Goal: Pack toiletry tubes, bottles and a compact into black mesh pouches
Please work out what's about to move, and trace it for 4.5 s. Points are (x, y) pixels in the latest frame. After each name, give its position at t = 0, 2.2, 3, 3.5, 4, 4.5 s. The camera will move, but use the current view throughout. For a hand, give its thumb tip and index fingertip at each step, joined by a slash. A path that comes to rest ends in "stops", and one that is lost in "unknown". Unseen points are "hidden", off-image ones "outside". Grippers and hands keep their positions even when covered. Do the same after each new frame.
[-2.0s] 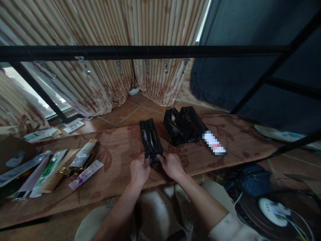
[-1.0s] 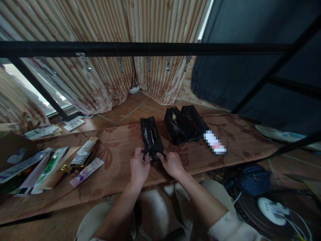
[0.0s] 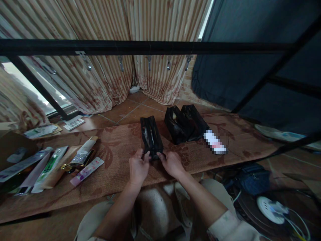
left hand: (149, 152)/(148, 158) (152, 163)/(150, 154) (151, 157)/(149, 152) (149, 159)/(147, 162) stops
right hand: (159, 153)/(159, 157) (161, 161)/(162, 159) (164, 158)/(164, 160) (162, 158)/(163, 160) unknown

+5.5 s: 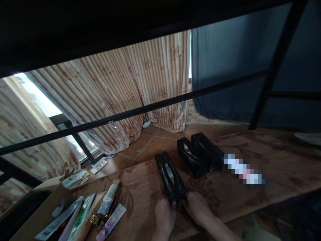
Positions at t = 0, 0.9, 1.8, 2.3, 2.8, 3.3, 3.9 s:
left hand: (171, 203)/(171, 202) (173, 203)/(169, 192) (173, 202)/(171, 198) (172, 201)/(169, 194) (172, 201)/(170, 200) (172, 201)/(171, 201) (174, 199)/(170, 190)

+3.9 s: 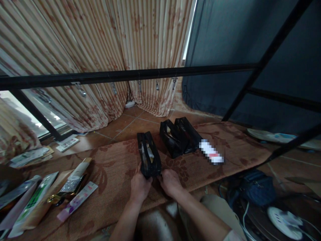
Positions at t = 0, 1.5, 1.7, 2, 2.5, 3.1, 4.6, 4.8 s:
filled black mesh pouch: (149, 155) hidden (158, 141) stops
empty black mesh pouch: hidden hidden hidden hidden hidden outside hidden (34, 182)
right hand: (160, 176)/(160, 178) (161, 170)/(159, 173) (161, 171)/(159, 174) (162, 172)/(160, 175) (159, 176)/(156, 178) (154, 188)/(153, 192) (130, 205)/(132, 203) (121, 204)/(122, 200)

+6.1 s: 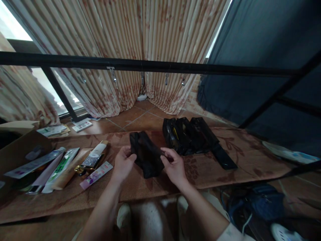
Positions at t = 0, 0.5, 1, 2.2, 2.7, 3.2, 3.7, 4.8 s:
empty black mesh pouch: (147, 154) (150, 151) (150, 149) (149, 144) (136, 154) (143, 155) (147, 146) (144, 153)
right hand: (163, 157)/(160, 151) (170, 162)/(161, 153) (167, 158)/(165, 149) (155, 163)/(157, 148) (158, 162)/(157, 155) (160, 161)/(158, 153) (159, 157)/(157, 156) (152, 171)/(152, 154)

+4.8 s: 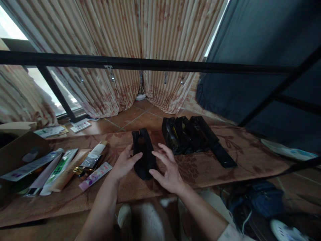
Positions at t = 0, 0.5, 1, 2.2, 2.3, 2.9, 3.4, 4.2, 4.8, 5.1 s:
empty black mesh pouch: (144, 153) (145, 153) (144, 154) (142, 154) (142, 154) (153, 157) (153, 154) (151, 156) (152, 157) (152, 160)
left hand: (145, 152)/(142, 143) (133, 153)/(132, 139) (129, 154)/(132, 147) (132, 155)/(133, 145) (132, 155)/(133, 145) (142, 157)/(149, 147) (137, 156)/(142, 145) (132, 145)/(131, 141) (115, 152)/(114, 149) (80, 160)/(69, 154)
right hand: (152, 171)/(152, 154) (154, 163)/(156, 164) (164, 163)/(157, 157) (157, 164)/(149, 162) (154, 165)/(148, 165) (162, 171)/(158, 173) (140, 192)/(141, 164) (145, 175)/(145, 177) (145, 176)/(144, 178) (145, 177)/(143, 178)

